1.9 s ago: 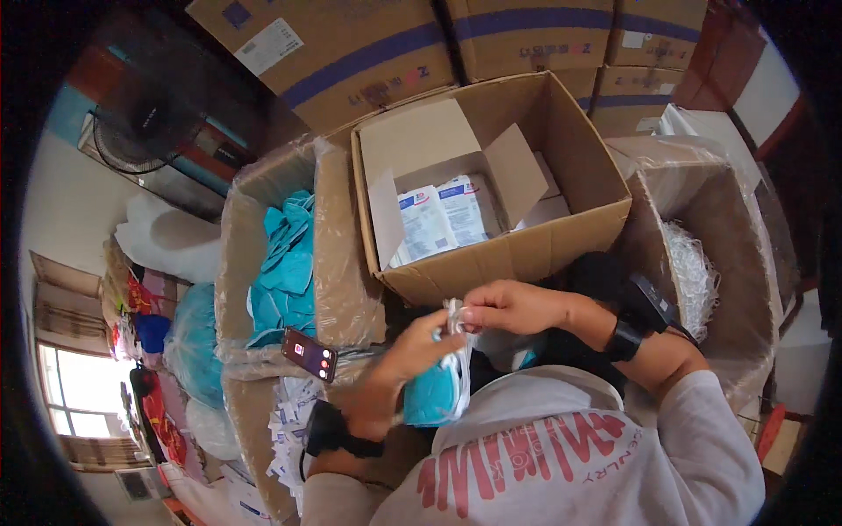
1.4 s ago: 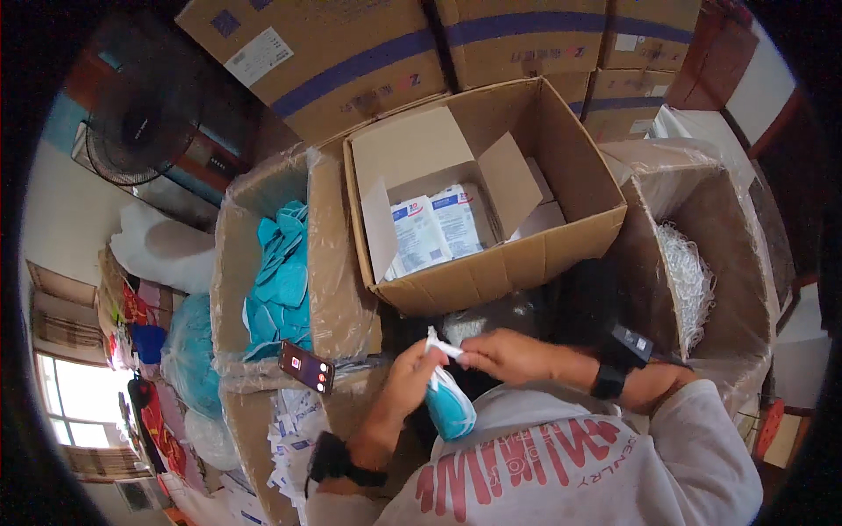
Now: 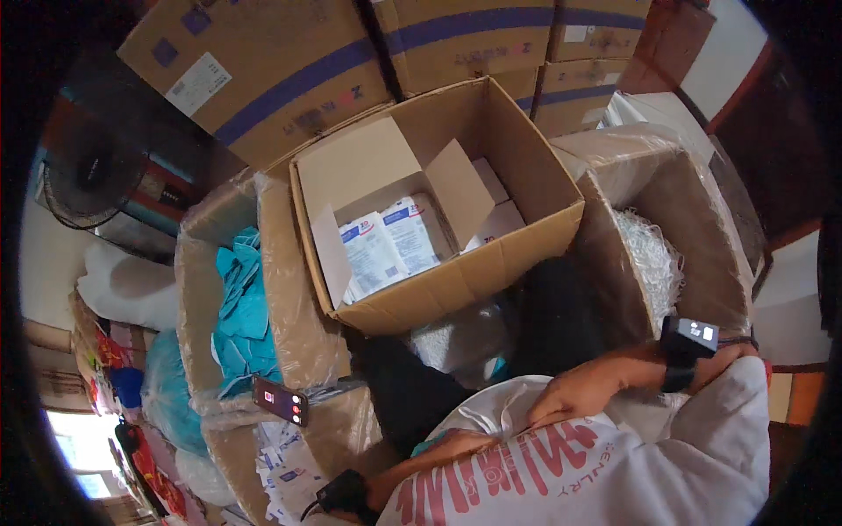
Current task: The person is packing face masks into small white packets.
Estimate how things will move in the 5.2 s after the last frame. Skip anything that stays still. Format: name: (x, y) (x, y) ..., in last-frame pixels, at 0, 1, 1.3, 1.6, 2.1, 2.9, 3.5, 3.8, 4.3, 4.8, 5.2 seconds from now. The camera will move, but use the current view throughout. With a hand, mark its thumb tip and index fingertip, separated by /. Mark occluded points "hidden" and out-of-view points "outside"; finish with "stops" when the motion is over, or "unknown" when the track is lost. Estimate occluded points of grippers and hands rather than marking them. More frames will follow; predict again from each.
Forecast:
stack of teal face masks: (425, 448) (402, 435) (386, 423) (379, 408) (384, 336) (369, 348) (358, 316) (259, 328) hidden hidden hidden
bunch of white elastic straps: hidden (414, 367) (420, 380) (416, 397) (414, 371) (412, 324) (423, 474) (694, 213) hidden hidden hidden
left hand: (492, 445)/(489, 449) (406, 370)/(412, 367) (406, 367)/(394, 359) (381, 337)/(379, 339) (343, 286)/(347, 284) (304, 284)/(333, 303) (292, 286)/(309, 289) (204, 320)/(220, 324) (363, 276)/(345, 247) (321, 288)/(332, 296) (323, 289)/(333, 294)
right hand: (543, 432)/(548, 428) (493, 333)/(488, 339) (452, 334)/(445, 313) (417, 403)/(417, 405) (388, 417)/(402, 408) (412, 357)/(416, 349) (443, 460)/(427, 437) (701, 214)/(706, 204) (456, 232)/(452, 232) (386, 263)/(397, 263) (391, 262)/(405, 257)

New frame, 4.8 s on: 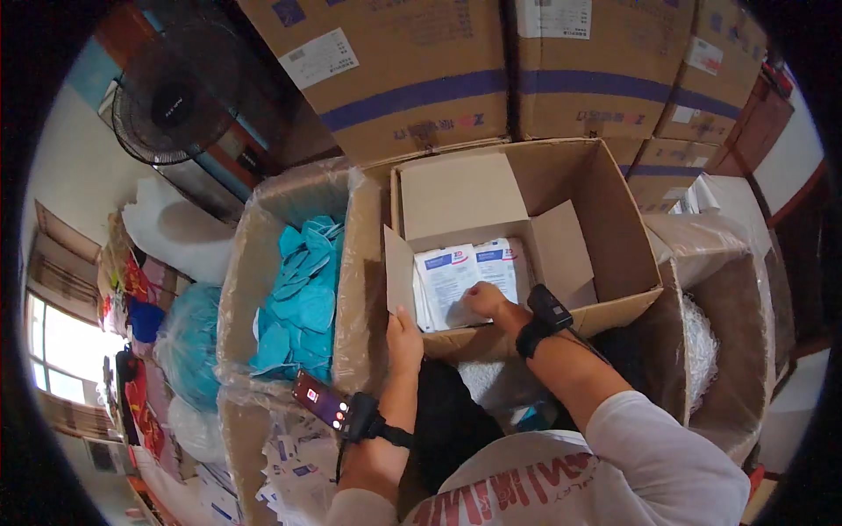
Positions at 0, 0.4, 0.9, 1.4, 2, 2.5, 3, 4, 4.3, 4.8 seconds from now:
white and blue mask packets: (449, 284) (445, 285) (459, 270) (538, 335) (519, 461) (512, 469) (475, 438) (510, 405) (495, 419) (485, 397)
stack of teal face masks: hidden hidden hidden hidden hidden hidden (456, 388) (502, 448) (507, 442) (494, 513)
bunch of white elastic straps: hidden hidden hidden hidden hidden hidden hidden (483, 404) (488, 393) (460, 478)
left hand: (399, 307)/(405, 316) (401, 307)/(406, 314) (394, 308)/(391, 305) (520, 315)/(515, 289) (532, 408)/(526, 403) (506, 401)/(506, 407) (421, 350)/(426, 344) (446, 386)/(445, 380) (431, 381)/(429, 372) (416, 363)/(415, 355)
right hand: (463, 296)/(472, 297) (466, 295)/(479, 293) (484, 271)/(483, 273) (567, 337)/(558, 332) (544, 416)/(552, 401) (530, 426)/(535, 416) (544, 471)/(541, 455) (516, 417)/(509, 398) (518, 417)/(515, 395) (498, 502)/(483, 486)

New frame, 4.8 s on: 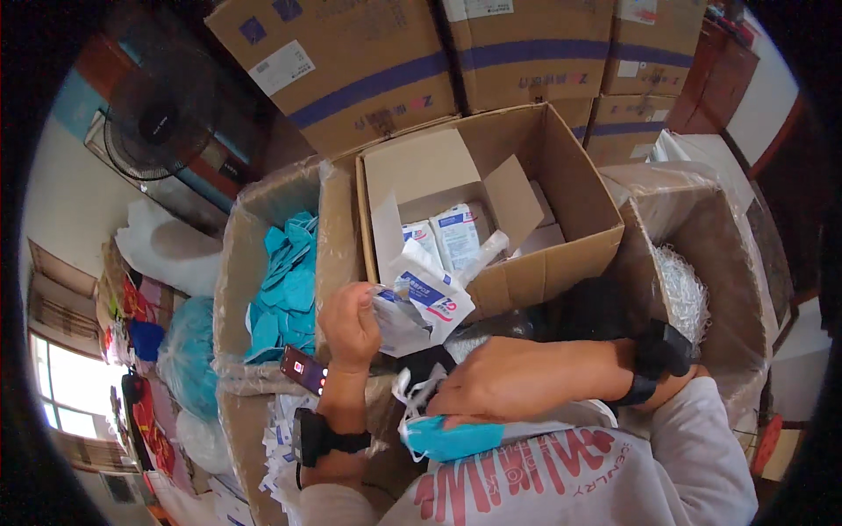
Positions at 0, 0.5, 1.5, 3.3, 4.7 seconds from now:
white and blue mask packets: (421, 302) (411, 319) (405, 327) (308, 348) hidden
stack of teal face masks: (454, 437) (487, 361) (473, 341) (533, 276) (522, 291)
left hand: (368, 292)/(370, 289) (369, 296)/(371, 292) (361, 296)/(370, 296) (313, 367)/(308, 363) (401, 340)/(409, 320)
right hand: (455, 421)/(439, 406) (450, 313)/(457, 303) (451, 303)/(451, 291) (576, 260)/(578, 267) (558, 274)/(561, 282)

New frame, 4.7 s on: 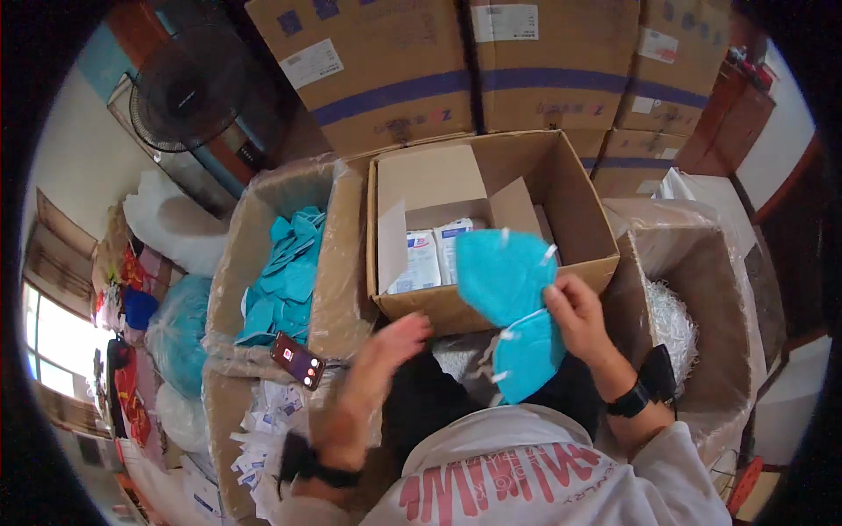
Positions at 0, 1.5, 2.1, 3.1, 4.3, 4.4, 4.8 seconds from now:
stack of teal face masks: (514, 305) (460, 316) (472, 354) (399, 335) hidden hidden hidden
bunch of white elastic straps: hidden (502, 297) (513, 376) (468, 326) (485, 445) stops
left hand: (393, 338)/(403, 320) (442, 305)/(451, 300) (453, 320)/(467, 317) (397, 267)/(398, 284) (489, 450)/(483, 459) (486, 457)/(483, 458) (478, 465)/(486, 461)
right hand: (550, 293)/(552, 301) (516, 336)/(515, 315) (490, 342)/(498, 330) (533, 339)/(529, 354) (556, 442)/(557, 442) (569, 438)/(569, 441) (587, 439)/(589, 445)

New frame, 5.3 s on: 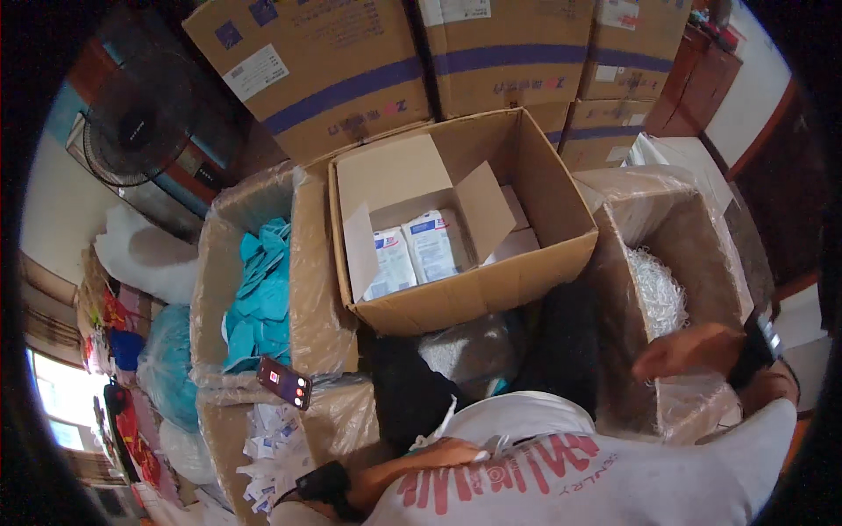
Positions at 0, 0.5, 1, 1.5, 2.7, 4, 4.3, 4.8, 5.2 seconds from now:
stack of teal face masks: (418, 447) (407, 350) (377, 312) (343, 301) (308, 336) (398, 416) (397, 418) (410, 411) (403, 425)
bunch of white elastic straps: (450, 421) (457, 358) (433, 356) (407, 320) (397, 337) (485, 434) (498, 437) (491, 422) (494, 438)
left hand: (485, 456)/(478, 458) (349, 258)/(382, 282) (311, 225)/(340, 242) (276, 232)/(300, 244) (282, 265)/(287, 265) (473, 445)/(464, 438) (469, 449)/(465, 442) (487, 427)/(473, 420) (472, 448)/(464, 443)
right hand: (636, 379)/(646, 389) (518, 268)/(509, 294) (445, 387)/(442, 381) (450, 328)/(438, 332) (457, 341)/(455, 351) (518, 442)/(526, 440) (542, 441)/(548, 441) (504, 432)/(512, 432) (532, 432)/(544, 434)

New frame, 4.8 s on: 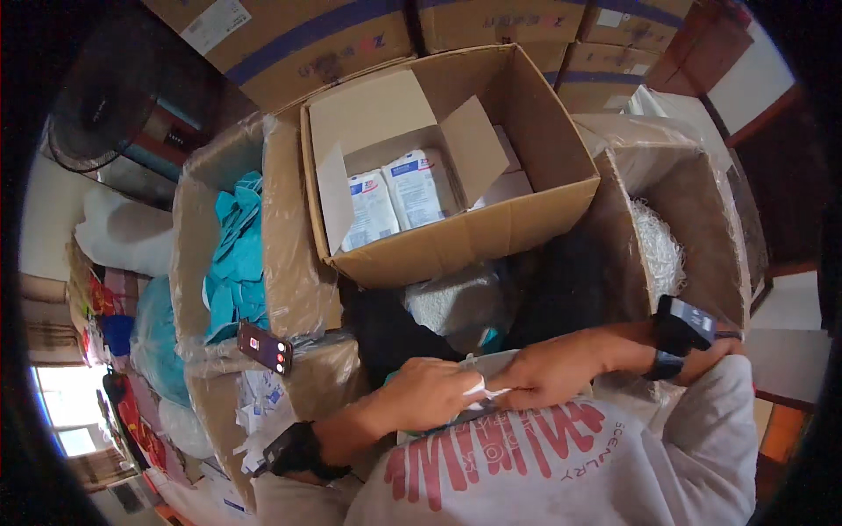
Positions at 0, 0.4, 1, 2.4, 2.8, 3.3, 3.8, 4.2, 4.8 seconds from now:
stack of teal face masks: (393, 381) (387, 396) (396, 433) (370, 269) (378, 263) (385, 282) (383, 249) (221, 260) hidden
bunch of white elastic straps: (484, 392) (487, 409) (452, 378) (419, 326) (411, 261) (398, 275) (469, 426) hidden hidden
left hand: (479, 397)/(463, 389) (464, 418)/(454, 412) (436, 391)/(433, 384) (317, 210)/(331, 231) (290, 198)/(330, 222) (329, 214)/(358, 230) (321, 205)/(342, 214) (180, 228)/(189, 235) (409, 202)/(399, 207)
right hand: (499, 407)/(507, 403) (530, 406)/(542, 406) (594, 332)/(597, 349) (385, 436)/(404, 425) (417, 221)/(398, 246) (398, 290)/(385, 272) (456, 430)/(454, 417) (689, 258)/(694, 252) (544, 244)/(541, 228)

